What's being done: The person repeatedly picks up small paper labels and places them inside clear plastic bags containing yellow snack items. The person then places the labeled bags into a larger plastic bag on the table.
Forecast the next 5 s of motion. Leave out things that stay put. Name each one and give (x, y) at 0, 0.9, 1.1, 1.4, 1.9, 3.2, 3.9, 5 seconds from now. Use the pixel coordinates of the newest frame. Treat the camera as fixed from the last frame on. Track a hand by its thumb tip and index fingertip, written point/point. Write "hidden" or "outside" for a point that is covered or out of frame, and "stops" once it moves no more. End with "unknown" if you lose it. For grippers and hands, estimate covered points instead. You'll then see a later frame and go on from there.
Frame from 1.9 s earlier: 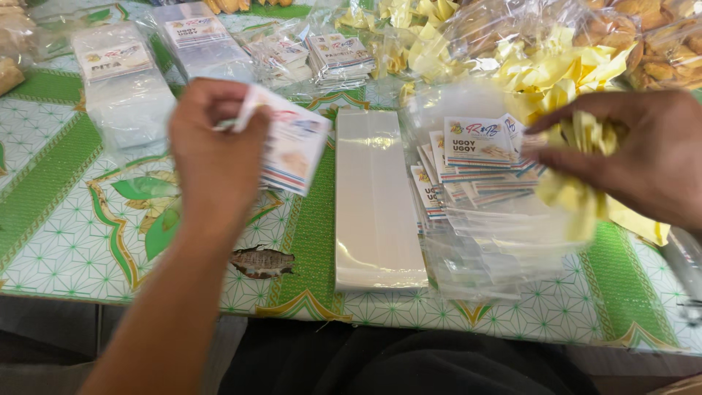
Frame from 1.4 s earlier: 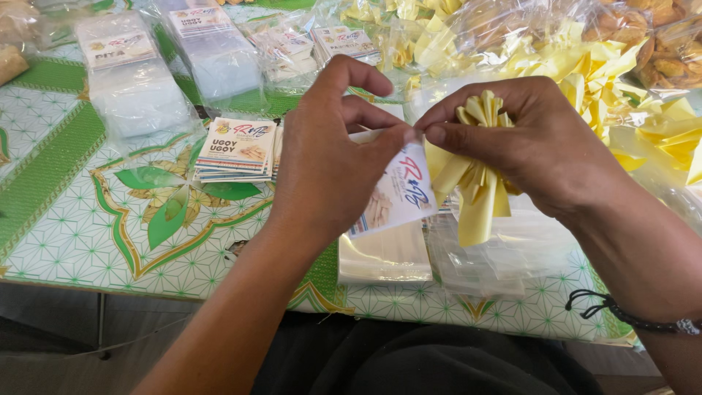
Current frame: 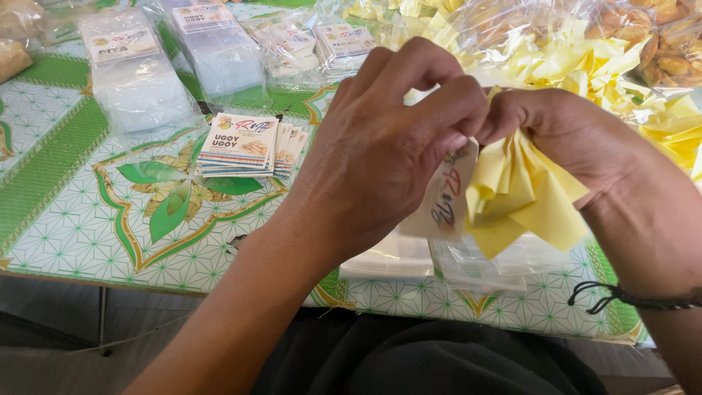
Ugoy Ugoy sticker label: (441, 192) (384, 136) (389, 148) (383, 163) (382, 177) hidden hidden hidden
Ugoy Ugoy sticker label: (240, 140) (240, 140) (240, 140) (240, 140) (240, 140) (230, 134) (380, 178) (388, 176)
clear plastic bag: (386, 258) (386, 258) (386, 258) (386, 258) (386, 258) (541, 78) hidden hidden
bunch of yellow backing papers: (516, 181) (492, 167) (476, 184) (468, 197) (470, 202) (675, 135) (456, 170) (458, 174)
left hand: (459, 137)/(456, 127) (356, 139)/(348, 104) (362, 144)/(355, 117) (357, 159)/(350, 131) (355, 182)/(351, 143) (205, 116)/(195, 120) (391, 129)/(384, 121) (410, 136)/(398, 115)
right hand: (494, 125)/(472, 120) (439, 131)/(441, 146) (425, 165)/(435, 164) (415, 179)/(425, 167) (401, 197)/(403, 150) (580, 121)/(579, 108) (420, 132)/(410, 131) (428, 142)/(427, 146)

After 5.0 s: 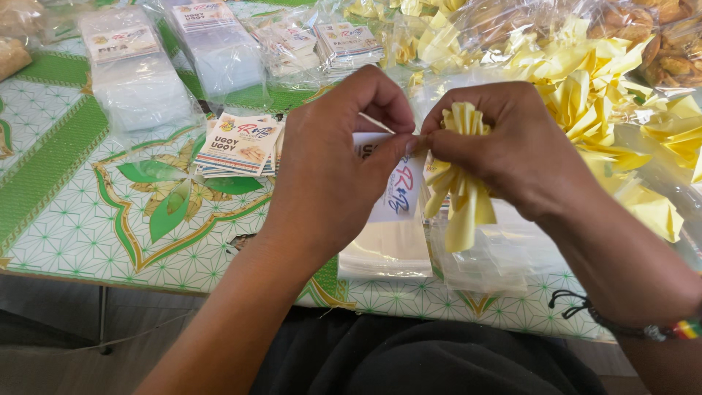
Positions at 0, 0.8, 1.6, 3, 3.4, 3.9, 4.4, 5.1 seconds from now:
Ugoy Ugoy sticker label: (389, 178) (407, 88) (382, 136) (377, 175) (359, 190) (491, 69) hidden hidden
Ugoy Ugoy sticker label: (240, 143) (240, 143) (240, 143) (240, 143) (250, 143) (245, 141) (353, 148) (386, 186)
clear plastic bag: (383, 230) (383, 230) (383, 230) (383, 230) (365, 211) (496, 91) hidden hidden
bunch of yellow backing papers: (458, 176) (518, 101) (481, 159) (425, 245) (425, 263) (635, 136) (462, 145) (466, 186)
left hand: (411, 138)/(399, 117) (357, 106)/(352, 104) (349, 139)/(340, 105) (350, 172)/(344, 138) (249, 140)/(205, 134) (225, 129)/(211, 134) (337, 110)/(335, 99) (399, 140)/(385, 131)
right hand: (428, 144)/(428, 147) (545, 57)/(548, 57) (456, 146)/(442, 136) (399, 284)/(392, 225) (393, 284)/(413, 261) (557, 119)/(566, 100) (430, 106)/(422, 85) (427, 148)/(422, 149)

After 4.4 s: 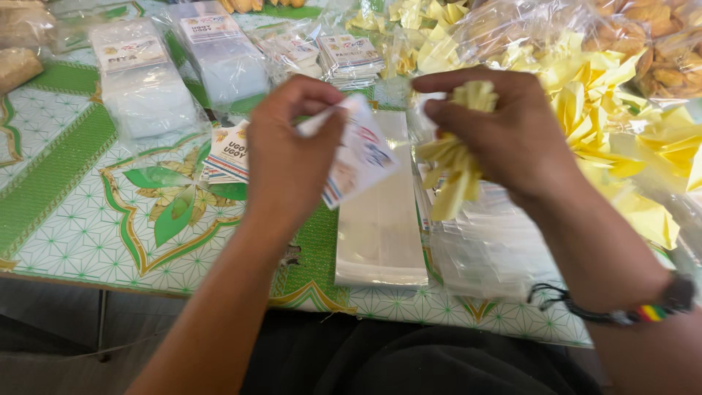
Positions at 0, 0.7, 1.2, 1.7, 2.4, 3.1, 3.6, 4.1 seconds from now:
Ugoy Ugoy sticker label: (353, 151) (385, 187) (390, 186) (416, 202) (362, 125) (387, 155) (379, 172) (379, 183)
bunch of yellow backing papers: (461, 148) (464, 188) (455, 183) (483, 189) (469, 163) (465, 192) (460, 210) (462, 226)
left hand: (338, 114)/(336, 103) (398, 143)/(385, 134) (415, 143)/(403, 130) (428, 160)/(430, 151) (316, 103)/(310, 100) (356, 142)/(350, 118) (357, 168)/(346, 132) (359, 184)/(346, 144)
right hand: (429, 110)/(421, 90) (426, 151)/(421, 152) (428, 147)/(424, 150) (463, 149)/(440, 142) (443, 152)/(455, 134) (417, 177)/(428, 175) (402, 200)/(424, 182) (394, 216)/(394, 186)

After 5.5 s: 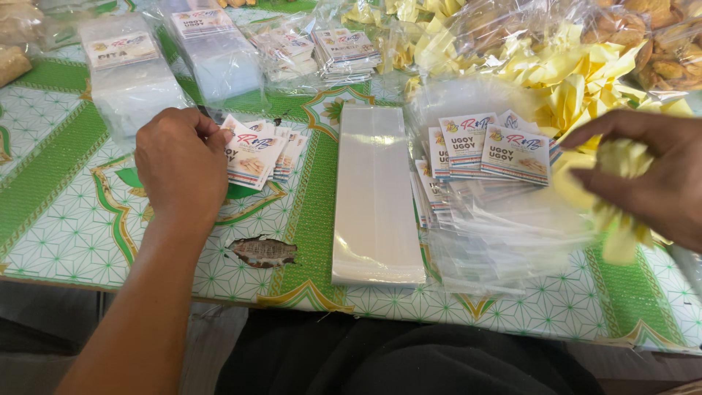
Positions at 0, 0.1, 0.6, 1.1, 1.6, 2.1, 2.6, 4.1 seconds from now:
Ugoy Ugoy sticker label: (250, 153) (248, 153) (257, 121) (339, 142) (382, 168) (395, 172) (386, 182) (377, 153)
bunch of yellow backing papers: (623, 197) (636, 165) (588, 74) (591, 70) (601, 56) stops
left hand: (226, 134)/(211, 137) (224, 132)/(212, 136) (237, 86)/(215, 94) (336, 93)/(328, 85) (392, 118)/(386, 112) (419, 129)/(412, 108) (405, 142)/(400, 122) (346, 146)/(337, 121)
right hand: (569, 174)/(569, 147) (598, 137)/(597, 115) (551, 64)/(572, 45) (541, 22)/(537, 20) (426, 120)/(416, 118) (428, 132)/(437, 131) (429, 146)/(427, 151) (418, 154)/(422, 174)

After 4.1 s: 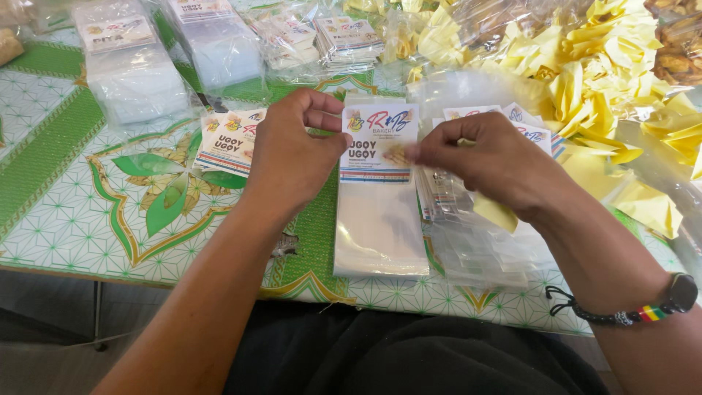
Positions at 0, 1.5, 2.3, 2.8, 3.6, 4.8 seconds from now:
Ugoy Ugoy sticker label: (378, 144) (358, 195) (427, 154) (475, 126) stops
Ugoy Ugoy sticker label: (230, 143) (253, 139) (411, 179) (416, 187) (416, 185) (380, 151)
clear plastic bag: (378, 192) (362, 207) hidden hidden hidden hidden
bunch of yellow backing papers: (494, 208) hidden (535, 154) (511, 210) (504, 209) (482, 193)
left hand: (347, 137)/(338, 111) (253, 142)/(217, 122) (407, 129)/(399, 121) (440, 140)/(425, 128) (442, 139)/(435, 124) (345, 149)/(343, 114)
right hand: (420, 146)/(423, 166) (384, 262)/(384, 259) (472, 140)/(464, 123) (453, 146)/(447, 148) (459, 146)/(461, 153) (405, 165)/(419, 176)

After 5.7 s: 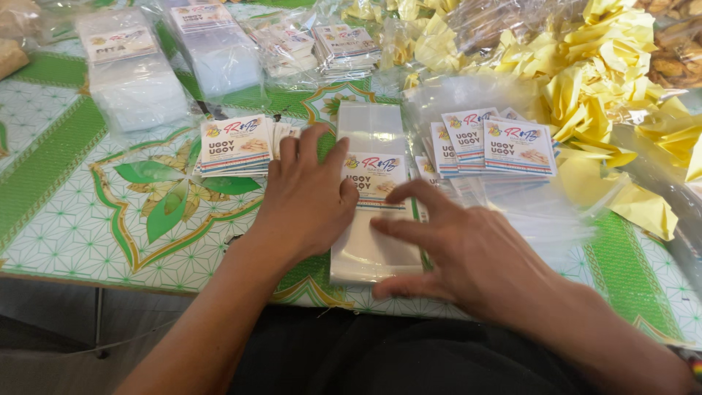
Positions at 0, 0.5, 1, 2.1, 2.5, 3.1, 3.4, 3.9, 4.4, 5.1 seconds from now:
Ugoy Ugoy sticker label: (375, 181) (353, 206) (454, 147) stops
Ugoy Ugoy sticker label: (235, 142) (246, 141) (231, 133) (370, 176) (381, 182) (390, 184) (438, 194) (373, 146) (372, 177) (374, 190)
clear plastic bag: (374, 200) (360, 218) (460, 193) stops
bunch of yellow backing papers: (454, 221) (437, 235) (565, 213) (486, 185) (496, 191) (492, 201) (485, 184) (489, 161) (442, 184) hidden
left hand: (346, 182)/(341, 142) (263, 147)/(206, 124) (222, 113)/(206, 103) (396, 125)/(387, 106) (411, 138)/(391, 112) (429, 144)/(416, 127) (423, 158)/(423, 152) (340, 141)/(328, 115) (348, 178)/(342, 144) (328, 174)/(322, 137)
right hand: (385, 278)/(384, 226) (405, 243)/(405, 243) (498, 211)/(506, 181) (419, 135)/(414, 128) (432, 146)/(430, 146) (439, 151)/(437, 161) (480, 130)/(455, 126) (442, 123)/(457, 124) (400, 199)/(420, 204) (376, 298)/(376, 254)

